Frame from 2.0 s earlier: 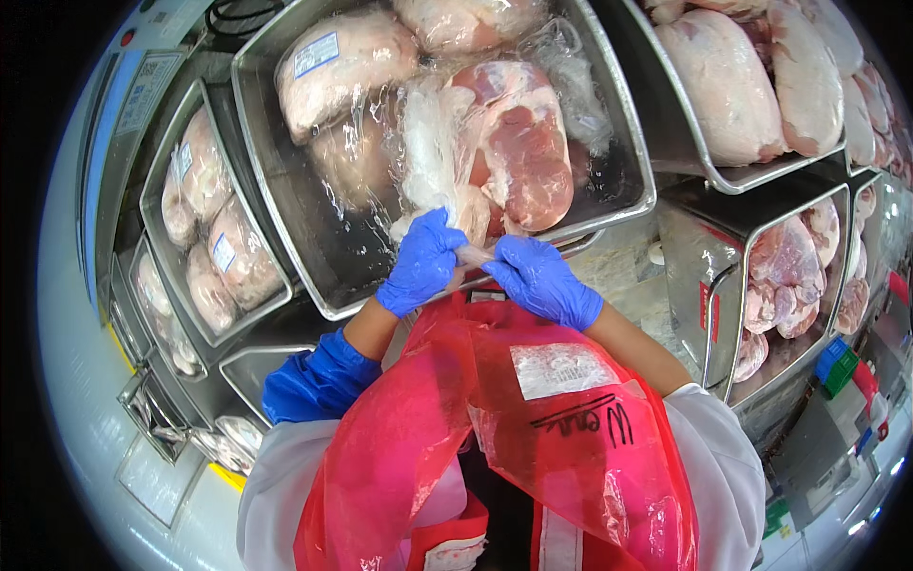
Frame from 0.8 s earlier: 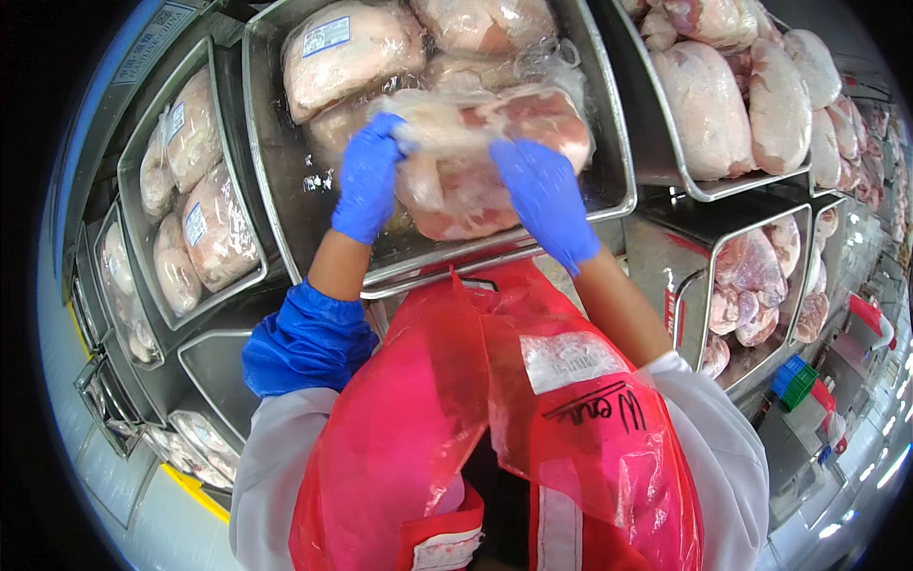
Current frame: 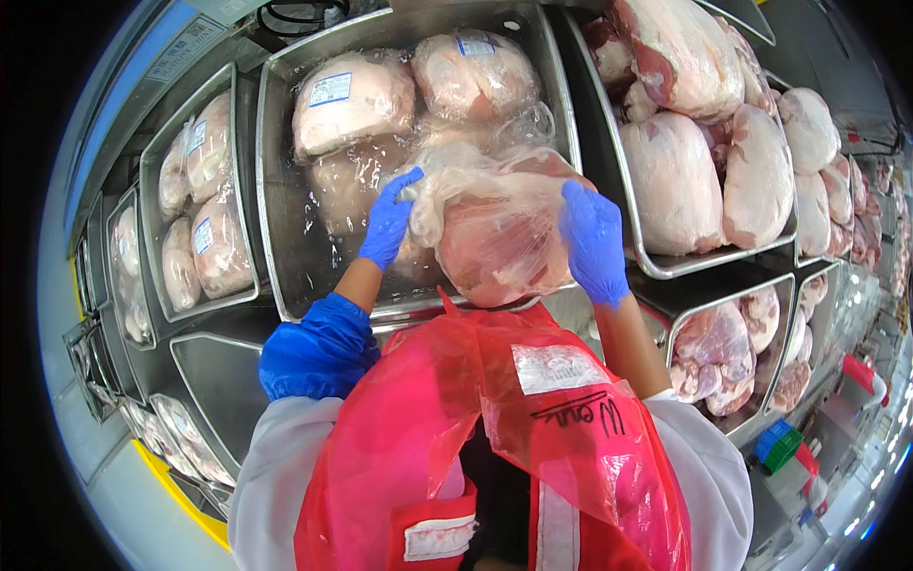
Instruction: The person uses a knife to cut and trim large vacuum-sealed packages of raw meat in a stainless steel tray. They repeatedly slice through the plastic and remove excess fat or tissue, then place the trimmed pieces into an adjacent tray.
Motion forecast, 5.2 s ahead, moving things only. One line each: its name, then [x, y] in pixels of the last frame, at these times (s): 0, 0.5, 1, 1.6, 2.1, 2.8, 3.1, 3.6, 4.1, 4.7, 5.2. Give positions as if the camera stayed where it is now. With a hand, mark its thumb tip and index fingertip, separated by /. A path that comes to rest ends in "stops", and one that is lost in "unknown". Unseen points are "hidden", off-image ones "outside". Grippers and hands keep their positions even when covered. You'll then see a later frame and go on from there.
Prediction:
large cut of raw pork: [502, 231] [502, 160] [445, 127] [408, 148] [392, 161] [386, 166] [387, 172] [405, 201] [422, 212] stops
clear plastic meat wrapper: [464, 183] [463, 145] [432, 157] [408, 185] [417, 172] [409, 174] [416, 177] stops
black-handled knife: hidden hidden hidden hidden outside outside [441, 131] [424, 121] [416, 121] [464, 173] [466, 198]
left hand: [413, 214]/[420, 169] [442, 173]/[447, 138] [409, 160]/[401, 129] [406, 137]/[404, 114] [366, 117]/[369, 115] [356, 107]/[369, 107] [348, 120]/[358, 116] [374, 158]/[367, 155] [393, 175]/[395, 164] [392, 159]/[386, 156] [391, 167]/[376, 163]
right hand: [573, 200]/[565, 208] [558, 114]/[554, 104] [453, 128]/[473, 142] [428, 159]/[431, 156] outside [600, 43]/outside [555, 160]/[492, 126] [512, 119]/[456, 108] [491, 116]/[449, 118] [525, 219]/[500, 174] [510, 244]/[498, 205]

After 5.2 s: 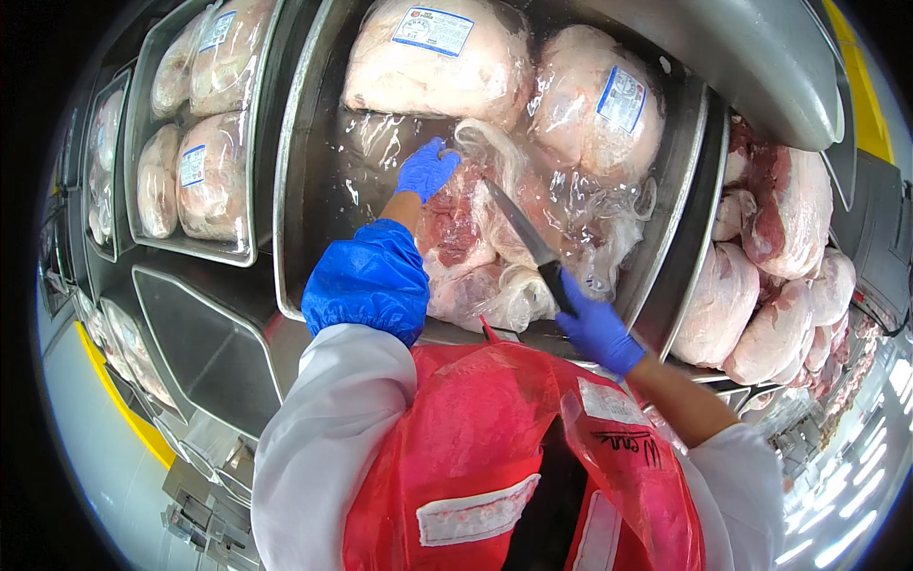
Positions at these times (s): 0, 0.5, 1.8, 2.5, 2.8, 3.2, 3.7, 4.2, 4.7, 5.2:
large cut of raw pork: [475, 236] [471, 237] [462, 232] [461, 234] [462, 239] [461, 240] [462, 247] [475, 217] [484, 245] [488, 272]
clear plastic meat wrapper: [516, 243] [516, 243] [516, 243] [516, 243] [516, 243] [516, 243] [507, 224] [503, 231] [528, 256] [532, 298]
black-handled knife: [539, 254] [565, 221] [527, 249] [561, 242] [541, 262] [534, 224] [538, 247] [569, 277] [538, 150] [455, 174]
left hand: [460, 166]/[439, 146] [453, 158]/[432, 142] [426, 158]/[433, 166] [427, 153]/[435, 160] [421, 161]/[425, 163] [426, 162]/[427, 170] [440, 182]/[423, 178] [460, 133]/[456, 131] [484, 209]/[478, 196] [490, 292]/[491, 286]
right hand: [561, 319]/[564, 272] [610, 279]/[595, 222] [549, 316]/[550, 285] [596, 271]/[588, 238] [567, 297]/[563, 261] [568, 283]/[568, 262] [567, 304]/[574, 282] [589, 336]/[596, 304] [544, 219]/[557, 186] [490, 212]/[490, 181]

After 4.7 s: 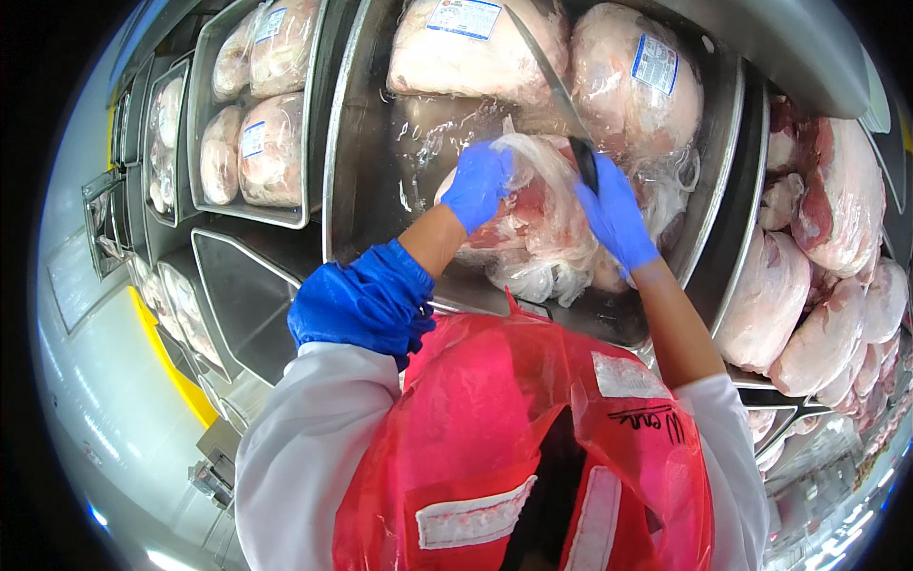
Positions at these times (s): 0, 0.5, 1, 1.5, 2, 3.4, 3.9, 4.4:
large cut of raw pork: [516, 211] [520, 239] [508, 234] [516, 222] [522, 205] [499, 190] [494, 227] [489, 217]
clear plastic meat wrapper: [549, 214] [546, 252] [541, 252] [529, 257] [544, 252] [544, 279] stops
black-handled knife: [571, 121] [493, 146] [510, 141] [529, 176] [594, 196] [644, 266] [611, 265] [591, 261]
left hand: [513, 173]/[509, 162] [515, 253]/[518, 249] [488, 253]/[494, 251] [493, 281]/[501, 273] [499, 251]/[504, 230] [504, 256]/[499, 248] [498, 288]/[497, 296] [486, 280]/[489, 286]
right hand: [579, 190]/[595, 160] [527, 184]/[529, 155] [535, 198]/[535, 172] [540, 249]/[549, 225] [578, 272]/[595, 253] [641, 324]/[656, 307] [635, 322]/[641, 291] [625, 313]/[626, 283]

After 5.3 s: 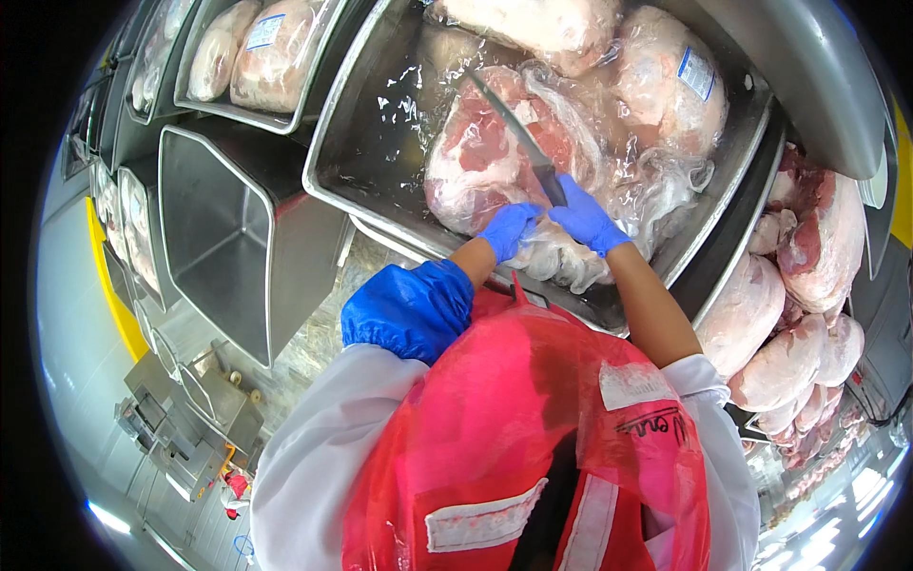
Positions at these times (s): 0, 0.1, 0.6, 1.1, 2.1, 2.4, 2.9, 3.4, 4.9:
clear plastic meat wrapper: [559, 228] [554, 230] [558, 214] [547, 253] [544, 229] [538, 227] [531, 223] [533, 219] [516, 208]
black-handled knife: [534, 154] [531, 174] [551, 202] [557, 159] [592, 233] [582, 213] [567, 198] [526, 166] [507, 150]
left hand: [538, 217]/[543, 224] [530, 234]/[535, 236] [531, 257]/[530, 257] [508, 231]/[510, 235] [472, 209]/[466, 206] [461, 208]/[456, 206] [479, 185]/[474, 184] [481, 221]/[481, 222] [481, 222]/[484, 221]
right hand: [557, 216]/[558, 183] [556, 232]/[556, 204] [564, 277]/[563, 253] [561, 226]/[572, 199] [633, 284]/[632, 254] [634, 268]/[631, 226] [648, 237]/[615, 189] [617, 198]/[584, 160] [589, 149]/[544, 126]

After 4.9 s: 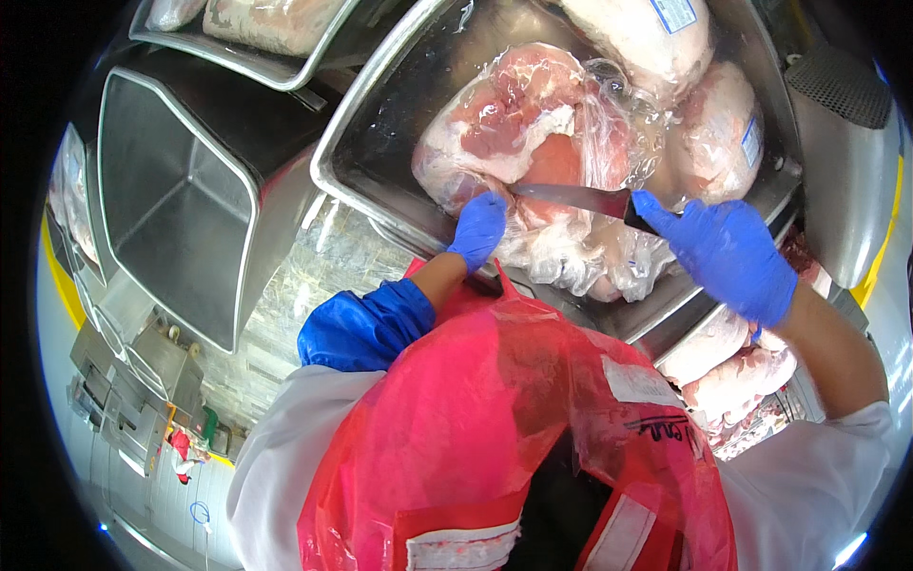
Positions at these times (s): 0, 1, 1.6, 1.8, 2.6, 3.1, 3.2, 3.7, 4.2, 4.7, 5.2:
large cut of raw pork: [516, 140] [509, 125] [510, 128] [509, 126] [514, 134] [508, 131] [506, 130] [505, 129] [509, 128] [508, 131] [496, 122]
clear plastic meat wrapper: [564, 231] [560, 227] [560, 228] [560, 228] [561, 235] [558, 232] [557, 231] [557, 231] [559, 232] [560, 232] [525, 205]
black-handled knife: [606, 203] [619, 181] [599, 183] [590, 176] [592, 121] [605, 115] [606, 115] [610, 183] [601, 190] [609, 172] [743, 205]
left hand: [498, 215]/[500, 213] [491, 205]/[493, 209] [493, 200]/[497, 203] [495, 200]/[498, 203] [502, 212]/[502, 214] [499, 218]/[500, 218] [496, 219]/[497, 219] [494, 218]/[494, 218] [493, 210]/[495, 213] [492, 214]/[490, 219] [458, 174]/[458, 181]
right hand: [687, 244]/[657, 201] [726, 222]/[692, 179] [704, 223]/[668, 180] [704, 220]/[663, 175] [674, 124]/[648, 84] [656, 105]/[661, 92] [672, 103]/[661, 89] [728, 219]/[664, 172] [709, 237]/[641, 181] [698, 197]/[651, 163] [746, 282]/[768, 247]

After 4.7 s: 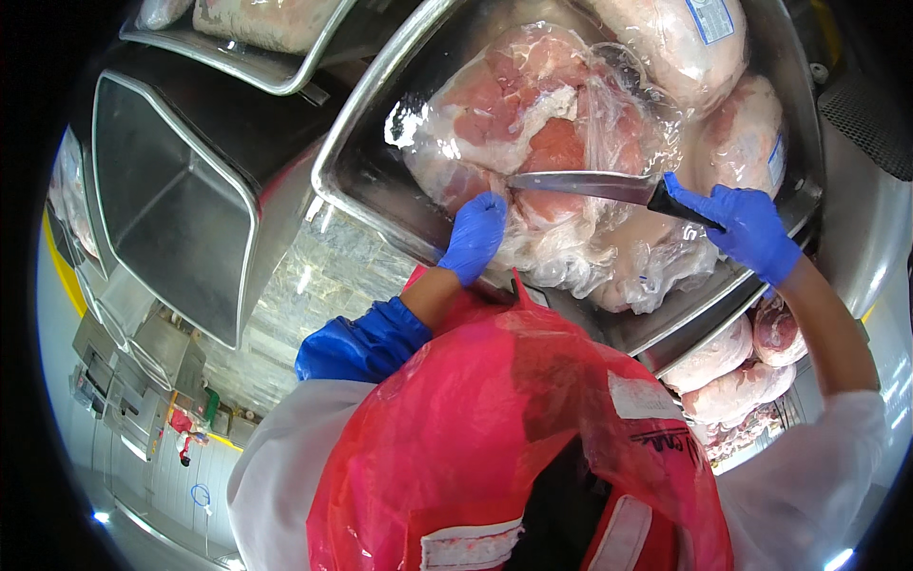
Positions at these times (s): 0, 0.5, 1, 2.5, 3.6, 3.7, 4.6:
large cut of raw pork: [519, 131] [507, 121] [518, 107] [600, 170] [605, 193] [605, 196] [606, 160]
clear plastic meat wrapper: [571, 240] [536, 208] [563, 211] [591, 256] [636, 252] [637, 256] [593, 268]
black-handled knife: [628, 190] [753, 221] [895, 252] [885, 271] stops
left hand: [500, 219]/[499, 223] [466, 176]/[466, 182] [495, 184]/[494, 180] [532, 180]/[544, 127] [538, 217]/[553, 223] [538, 218]/[553, 225] [547, 234]/[557, 228]
right hand: [718, 221]/[674, 183] [757, 307]/[784, 276] [888, 255]/[894, 260] [574, 248]/[572, 252] [595, 266]/[597, 271] [599, 270]/[601, 276] [648, 181]/[666, 168]

